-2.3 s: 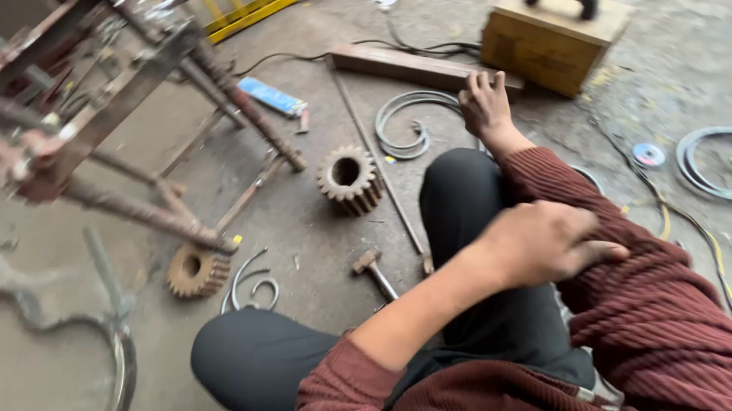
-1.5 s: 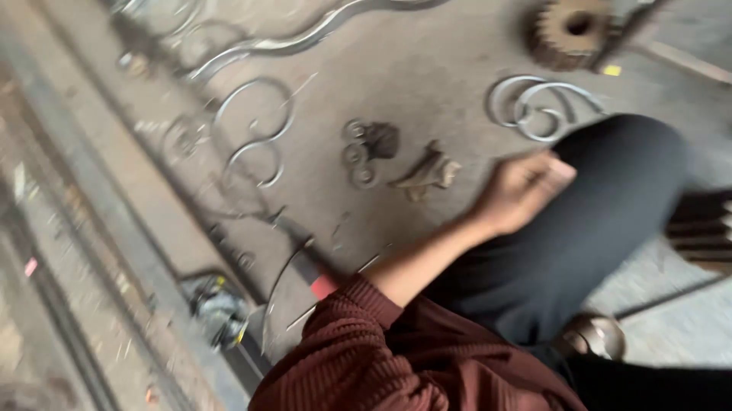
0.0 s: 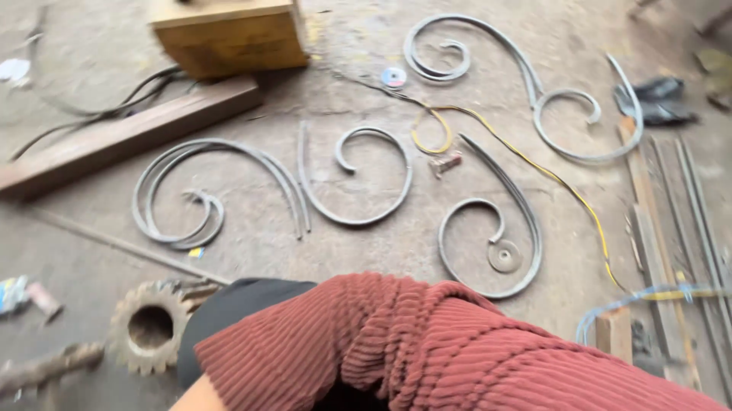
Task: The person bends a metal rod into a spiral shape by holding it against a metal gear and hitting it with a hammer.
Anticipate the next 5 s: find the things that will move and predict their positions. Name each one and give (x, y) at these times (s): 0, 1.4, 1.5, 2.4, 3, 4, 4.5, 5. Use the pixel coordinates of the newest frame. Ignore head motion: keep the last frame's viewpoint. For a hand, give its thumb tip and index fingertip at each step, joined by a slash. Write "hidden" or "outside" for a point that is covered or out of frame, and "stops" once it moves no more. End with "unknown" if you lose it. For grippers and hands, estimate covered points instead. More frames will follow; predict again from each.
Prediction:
spiral-bent metal rod: hidden outside outside outside outside outside (4, 374) (7, 338)
left hand: (340, 260)/(341, 264) outside outside outside outside outside unknown
right hand: (161, 398)/(128, 401) (260, 260)/(250, 272) (248, 264)/(239, 273) outside outside outside (95, 259)/(130, 258) (143, 195)/(169, 223)

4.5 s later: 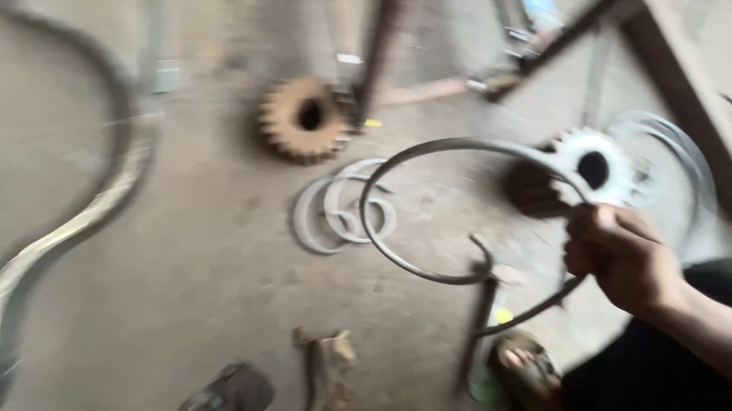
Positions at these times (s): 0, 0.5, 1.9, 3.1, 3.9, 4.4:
spiral-bent metal rod: (480, 223) (670, 268) outside outside outside (689, 293)
metal-handled hammer: (486, 311) (486, 311) (486, 311) (486, 311) (484, 312) (574, 318)
right hand: (593, 222)/(598, 243) (695, 237)/(689, 272) (641, 231)/(636, 231) (529, 249)/(504, 253) (456, 328)/(463, 302) (515, 312)/(509, 322)

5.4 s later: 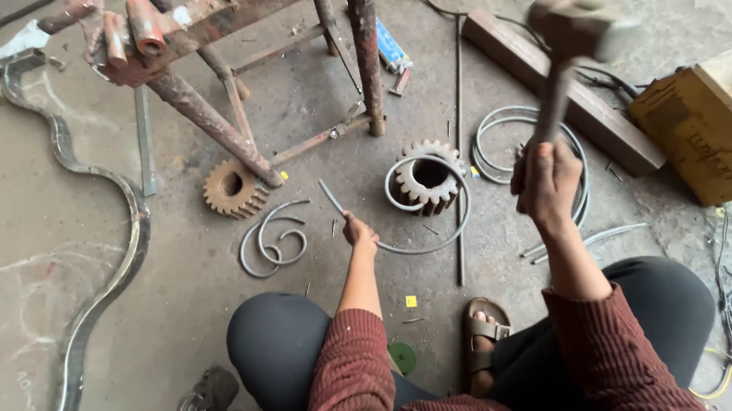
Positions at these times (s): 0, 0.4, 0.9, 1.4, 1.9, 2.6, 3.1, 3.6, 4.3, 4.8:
spiral-bent metal rod: (419, 203) (418, 202) (417, 202) (425, 194) (424, 196) (441, 192) (436, 194) (433, 196) (436, 195) (429, 206)
metal-handled hammer: (558, 86) (451, 174) (506, 108) (486, 119) (486, 119) (608, 170) (446, 182) (620, 183) (651, 139) (485, 158)
left hand: (342, 210)/(361, 223) (347, 209)/(365, 220) (358, 219)/(371, 220) (390, 219)/(398, 223) (380, 220)/(396, 227) (390, 208)/(404, 217) (385, 207)/(399, 214) (381, 211)/(395, 214) (387, 215)/(395, 217) (383, 217)/(392, 221)
right hand: (542, 146)/(526, 159) (461, 199)/(473, 211) (506, 164)/(499, 188) (489, 176)/(483, 193) (489, 180)/(479, 191) (540, 226)/(512, 193) (457, 213)/(467, 222) (541, 204)/(519, 179) (576, 197)/(579, 166) (483, 192)/(480, 212)

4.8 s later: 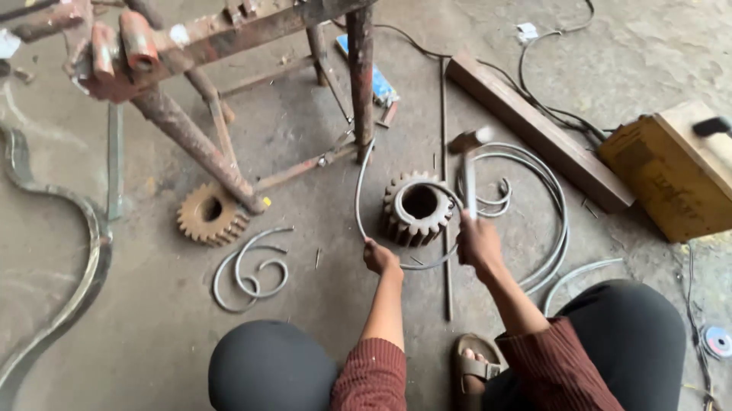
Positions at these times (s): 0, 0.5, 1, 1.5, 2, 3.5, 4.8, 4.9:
spiral-bent metal rod: (412, 219) (407, 210) (405, 201) (402, 201) (399, 200) (414, 232) stops
metal-handled hammer: (470, 171) (671, 215) (494, 160) (591, 207) (681, 185) (441, 351) stops
left hand: (367, 229)/(374, 233) (367, 247)/(379, 245) (365, 239)/(371, 236) (364, 236)/(370, 236) (361, 234)/(371, 233) outside outside outside
right hand: (468, 204)/(465, 224) (671, 230)/(650, 190) (489, 204)/(482, 228) (531, 200)/(521, 181) (611, 221)/(586, 195) (542, 161)/(558, 151) (554, 165)/(558, 146) (551, 168)/(553, 155)

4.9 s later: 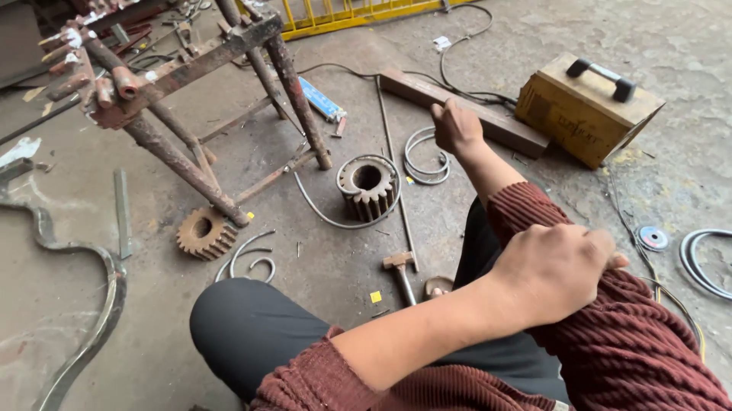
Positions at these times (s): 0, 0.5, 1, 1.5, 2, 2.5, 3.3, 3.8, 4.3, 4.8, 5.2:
spiral-bent metal rod: (357, 191) (357, 191) (357, 191) (357, 191) (357, 191) (360, 185) (350, 196) (353, 201) (378, 214) (393, 214) (388, 218)
left hand: (625, 247)/(595, 247) (548, 311)/(524, 281) (567, 347)/(541, 304) (538, 302)/(511, 288) (405, 284)/(398, 272) (379, 261)/(369, 265) (353, 206)/(355, 194) (366, 201)/(370, 186) (362, 195)/(381, 191) (343, 232)/(356, 234) (336, 229)/(348, 236)
right hand: (442, 124)/(439, 115) (495, 80)/(494, 90) (461, 95)/(467, 97) (442, 132)/(448, 132) (403, 229)/(386, 212) (367, 219)/(377, 214) (367, 233)/(364, 229) (391, 167)/(393, 164) (398, 167)/(398, 166) (436, 200)/(443, 212) (444, 217)/(444, 218)

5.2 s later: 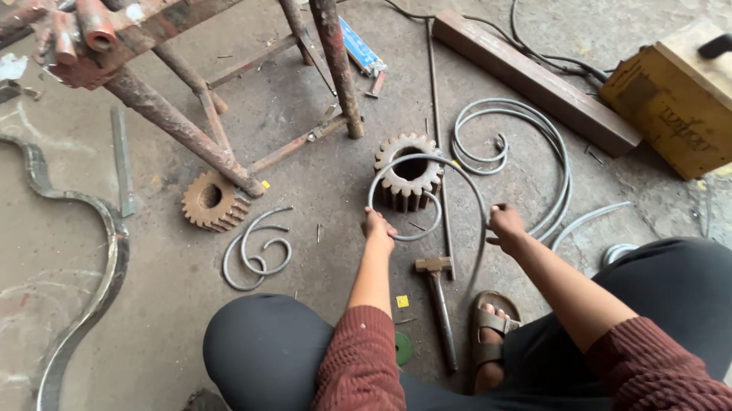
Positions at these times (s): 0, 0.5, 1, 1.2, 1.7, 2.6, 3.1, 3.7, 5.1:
spiral-bent metal rod: (430, 205) (423, 208) (419, 209) (421, 209) (422, 211) (409, 200) (400, 198) (392, 195) (357, 177)
metal-handled hammer: (439, 299) (438, 299) (449, 274) (469, 260) (494, 161) (516, 28) (464, 76) (459, 104) (442, 98)
left hand: (366, 206)/(379, 216) (361, 203)/(374, 215) (360, 199)/(373, 210) (360, 198)/(372, 208) (363, 197)/(375, 208) (352, 196)/(363, 209) (339, 204)/(353, 214) (331, 207)/(351, 216) (307, 215)/(325, 214)
right hand: (495, 210)/(494, 210) (426, 308)/(438, 290) (446, 282)/(453, 282) (457, 258)/(466, 274) (503, 185)/(493, 201) (523, 89)/(512, 113) (476, 130)/(478, 152) (464, 156)/(470, 168) (463, 156)/(474, 164)

